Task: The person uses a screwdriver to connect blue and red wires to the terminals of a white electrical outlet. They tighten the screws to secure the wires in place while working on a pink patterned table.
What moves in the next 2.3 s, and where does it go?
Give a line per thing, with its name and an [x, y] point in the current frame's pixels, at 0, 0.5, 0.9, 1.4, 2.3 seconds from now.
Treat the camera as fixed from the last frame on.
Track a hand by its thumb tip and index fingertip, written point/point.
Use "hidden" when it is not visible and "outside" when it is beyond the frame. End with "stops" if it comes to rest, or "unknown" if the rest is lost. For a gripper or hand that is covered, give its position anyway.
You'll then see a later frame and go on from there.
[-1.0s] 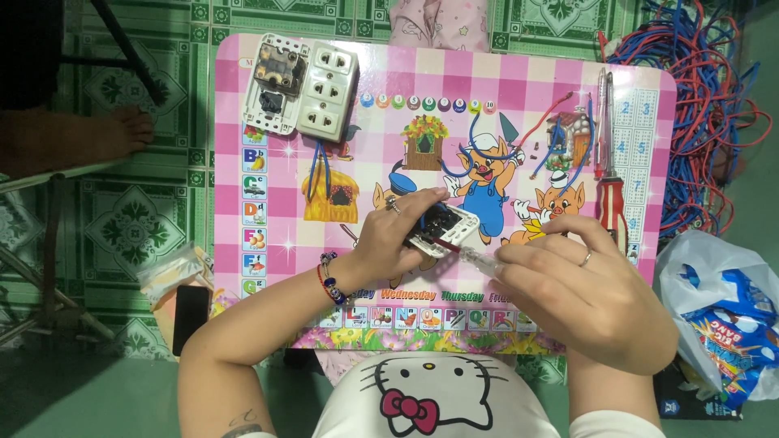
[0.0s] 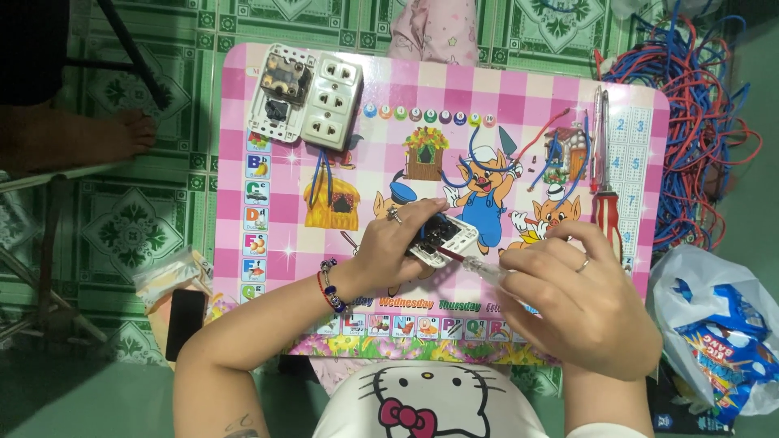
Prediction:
clear-handled screwdriver: [482, 268] [475, 276] [466, 282] [471, 278] [468, 270]
right hand: [495, 286]/[505, 279] [480, 286]/[490, 279] [465, 294]/[489, 299] [469, 282]/[503, 277] [475, 268]/[485, 279]

